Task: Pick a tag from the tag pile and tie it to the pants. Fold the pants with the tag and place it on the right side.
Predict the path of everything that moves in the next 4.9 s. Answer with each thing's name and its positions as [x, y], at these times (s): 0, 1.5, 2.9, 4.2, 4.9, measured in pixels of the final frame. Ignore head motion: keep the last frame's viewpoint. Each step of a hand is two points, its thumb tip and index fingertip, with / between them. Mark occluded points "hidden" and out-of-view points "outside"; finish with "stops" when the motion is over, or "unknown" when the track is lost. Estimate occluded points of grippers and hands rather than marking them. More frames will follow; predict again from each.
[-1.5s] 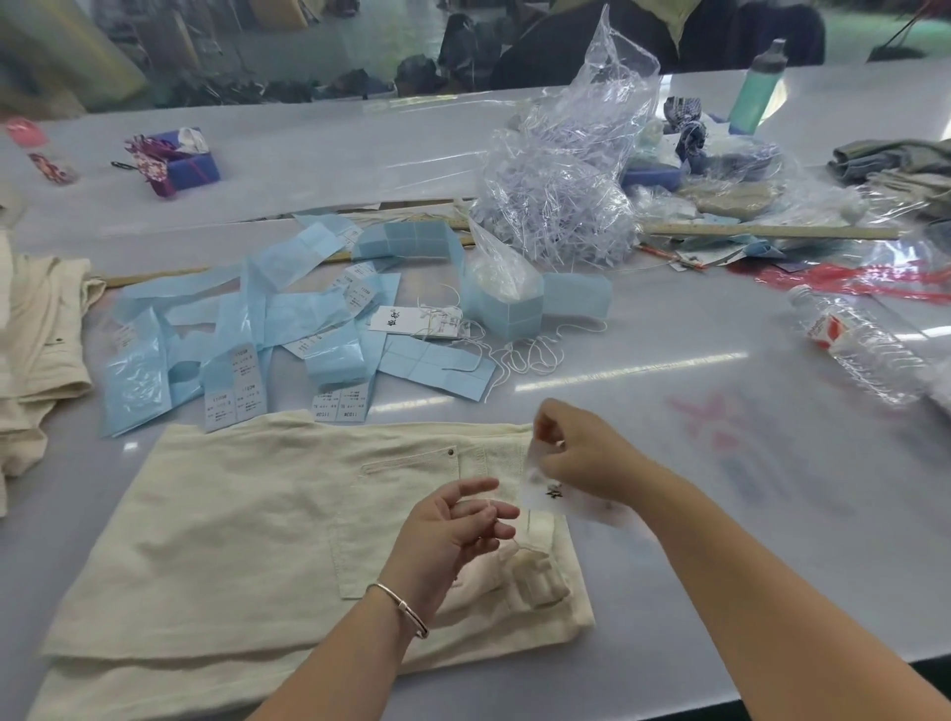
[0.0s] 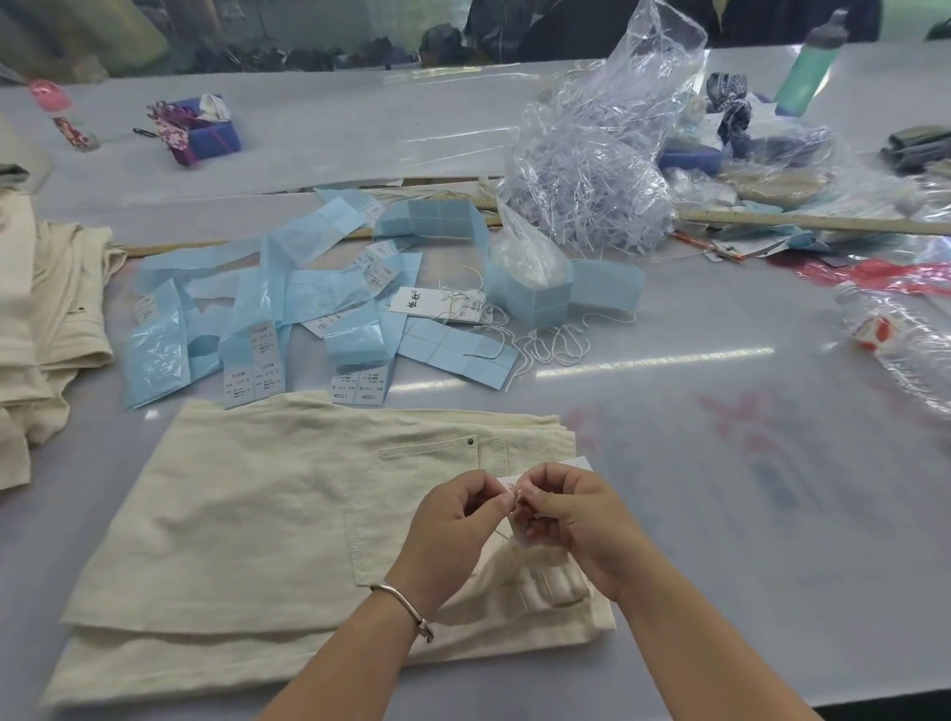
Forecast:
cream pants: [334, 543] [334, 543] [336, 528] [726, 424] [726, 424]
white hang tag with string: [542, 483] [539, 521] [613, 571] hidden hidden
left hand: [508, 492]/[507, 513] [517, 496]/[489, 506] [167, 525]/[159, 500] [477, 430]/[485, 420] outside
right hand: [516, 489]/[515, 497] [517, 494]/[522, 500] [412, 468]/[443, 457] [636, 430]/[647, 431] outside

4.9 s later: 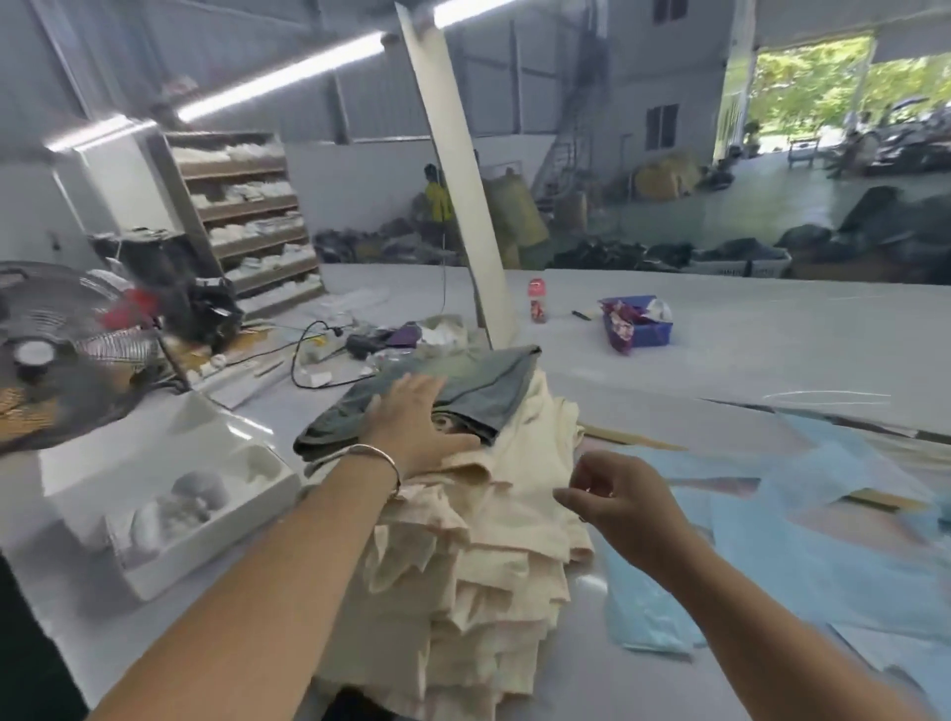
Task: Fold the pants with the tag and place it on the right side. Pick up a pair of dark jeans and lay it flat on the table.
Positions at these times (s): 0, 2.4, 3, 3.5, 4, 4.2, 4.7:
dark jeans: [438, 398] outside outside outside outside outside outside
left hand: [474, 437]/[443, 376] outside outside outside outside outside unknown

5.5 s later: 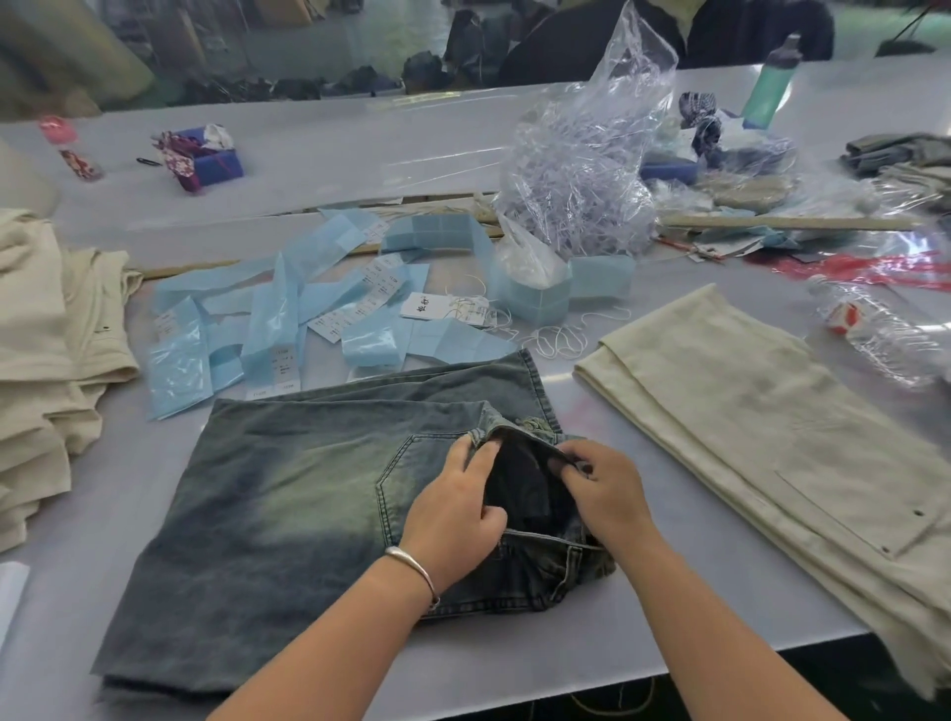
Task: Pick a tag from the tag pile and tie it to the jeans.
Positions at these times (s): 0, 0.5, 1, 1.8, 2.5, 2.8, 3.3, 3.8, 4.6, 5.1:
dark jeans: [357, 513] [345, 509] [345, 507] [410, 490] stops
long blue label strip: [498, 279] [498, 279] [498, 279] [498, 279] [498, 279] [506, 279] [377, 194] [410, 256] [430, 302] [438, 324]
left hand: [492, 500]/[501, 439] [489, 455]/[493, 450] [480, 475]/[478, 476] [421, 437]/[417, 456] [396, 272]/[377, 241] [399, 242]/[400, 241] [378, 140]/[387, 123] [309, 194]/[355, 210] [407, 294]/[413, 290] [436, 351]/[439, 327]
right hand: [555, 465]/[548, 468] [513, 460]/[509, 466] [519, 433]/[516, 430] [479, 377]/[463, 368] [428, 395]/[419, 404] [423, 405]/[416, 391] [426, 396]/[425, 397] [466, 383]/[449, 369] [452, 254]/[440, 272] [430, 289]/[422, 291]

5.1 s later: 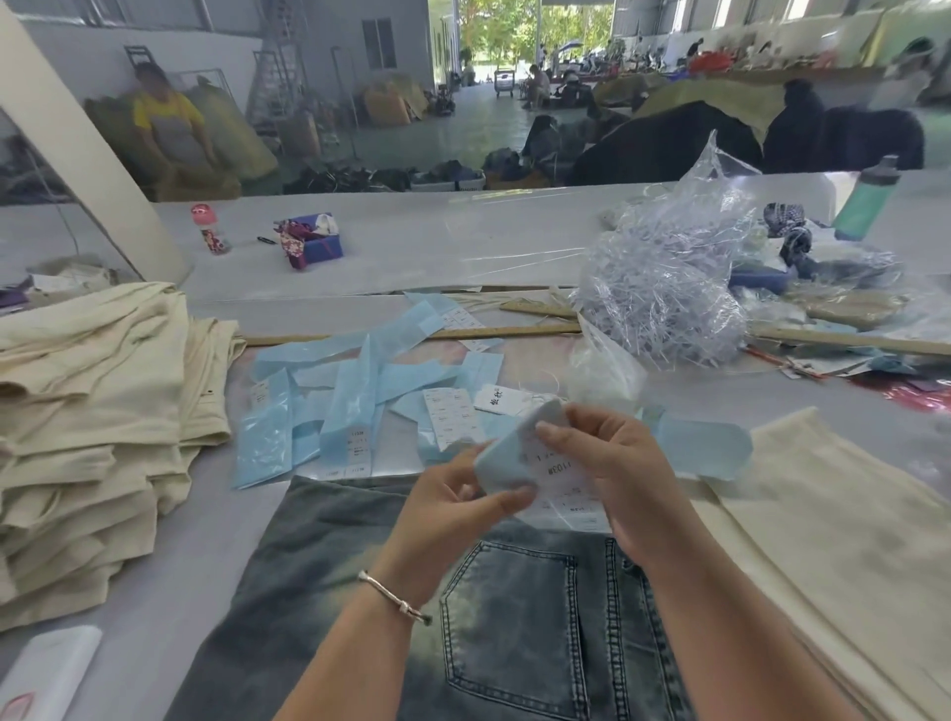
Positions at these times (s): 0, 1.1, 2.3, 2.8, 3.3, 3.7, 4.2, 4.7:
long blue label strip: [538, 464] [346, 407] [316, 424] stops
folded blue label strip: [450, 424] [450, 424] [450, 424] [441, 393] [434, 371] [455, 374] [464, 388] [452, 383]
small white sticker label: hidden hidden hidden hidden [415, 375] [440, 372] [452, 386] [444, 376]
left hand: [533, 492]/[536, 463] [296, 330]/[304, 330] [452, 444]/[441, 386] [411, 372]/[404, 383] [419, 352]/[424, 350] [423, 340]/[423, 333] [451, 374]/[449, 361] [446, 365]/[443, 358]
right hand: [534, 429]/[525, 429] [411, 403]/[404, 398] [483, 386]/[477, 378] [429, 457]/[470, 447] [428, 374]/[444, 363] [452, 365]/[452, 357] [467, 355]/[482, 341] [457, 351]/[460, 327]

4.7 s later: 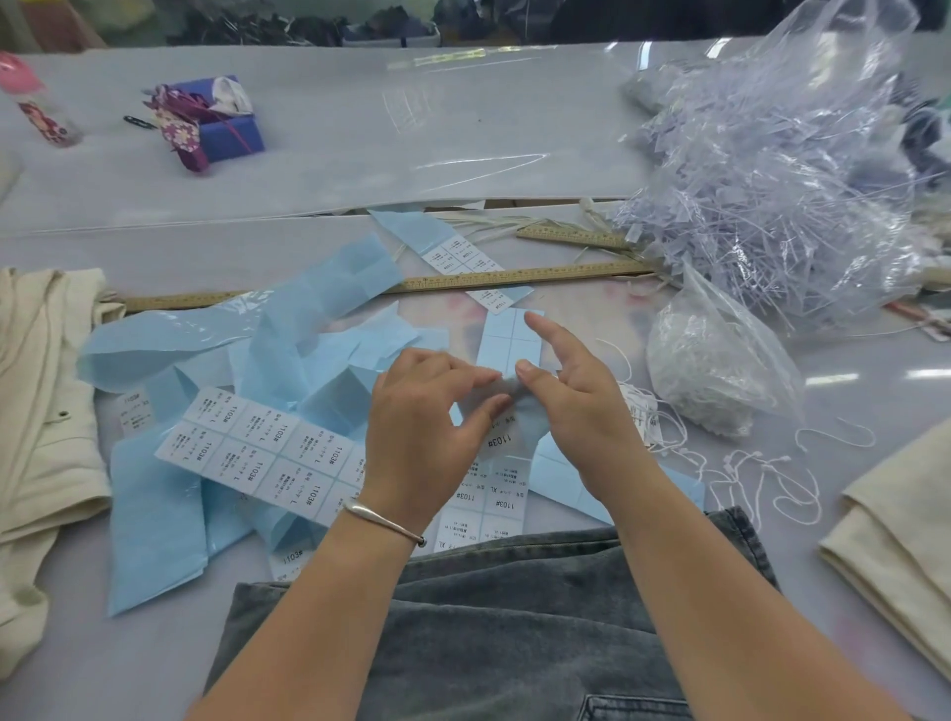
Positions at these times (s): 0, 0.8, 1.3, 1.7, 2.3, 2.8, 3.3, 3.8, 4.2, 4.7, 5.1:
folded blue label strip: [502, 409] [486, 391] [514, 374] [469, 435] stops
small white sticker label: [498, 409] [433, 406] [446, 477] [541, 572] [704, 592] [687, 534] [725, 540] [709, 581] [635, 626] [766, 711] outside
white tag string: hidden hidden hidden hidden hidden hidden [704, 467] [754, 506] [659, 568] [813, 631] outside
left hand: [504, 391]/[493, 374] [428, 402]/[426, 387] [406, 493]/[361, 438] [564, 609]/[534, 563] [688, 604]/[696, 620] [668, 541]/[679, 552] [715, 558]/[720, 564] [705, 601]/[708, 592] [662, 669]/[645, 618] outside outside
right hand: [517, 360]/[516, 310] [510, 338]/[489, 347] [547, 358]/[593, 297] [633, 602]/[604, 618] [769, 546]/[780, 557] [687, 459]/[722, 489] [694, 489]/[677, 474] [741, 474]/[751, 485] [672, 584]/[642, 546] [821, 610]/[786, 620] outside

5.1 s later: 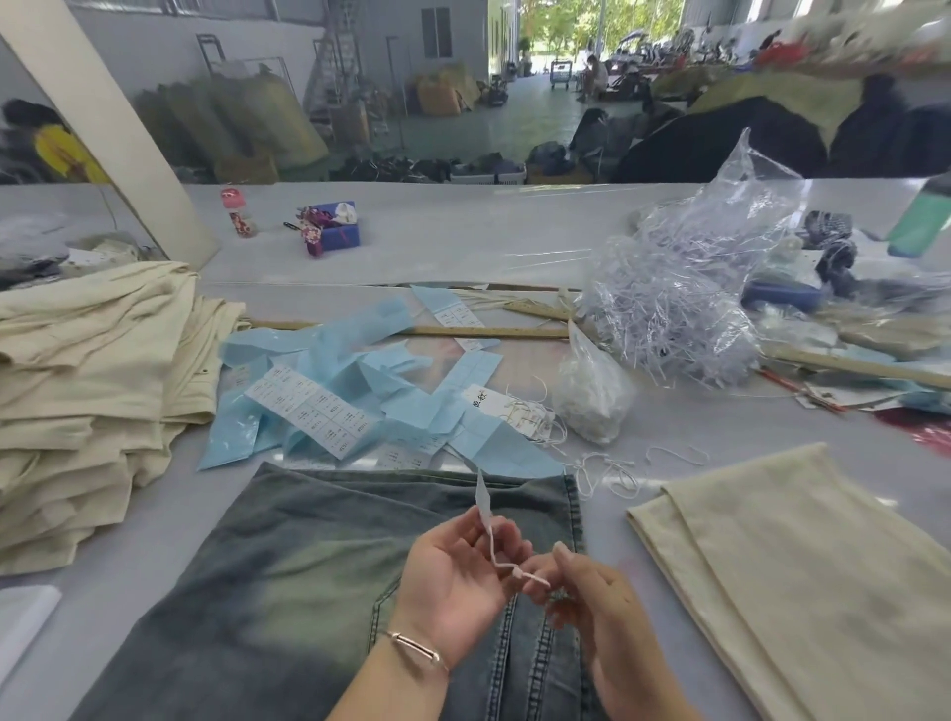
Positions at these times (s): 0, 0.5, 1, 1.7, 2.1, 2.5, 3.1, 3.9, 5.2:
white hang tag with black characters: [507, 410] [507, 410] [507, 410] [507, 410] [507, 410] [486, 398] [482, 397] [463, 392] [436, 566]
small white sticker label: [483, 501] [439, 497] [386, 496] [381, 485] [377, 480] [414, 428] [417, 420] [345, 342] [382, 391]
white tag string: [514, 569] [481, 599] [398, 540] [542, 495] [525, 489] [543, 507] [547, 509] [481, 446] [422, 519]
left hand: [491, 515]/[500, 521] [448, 506]/[452, 507] [390, 495]/[397, 504] [377, 496]/[384, 491] [370, 489]/[385, 487] [404, 430]/[424, 428] [407, 420]/[425, 422] [366, 394]/[365, 361] [429, 481]/[400, 404]
right hand: [554, 549]/[522, 584] [497, 618]/[515, 645] [379, 539]/[395, 561] [544, 459]/[540, 465] [508, 461]/[511, 452] [484, 398]/[488, 381] [475, 400]/[483, 384] [459, 373]/[461, 321] [406, 523]/[445, 496]

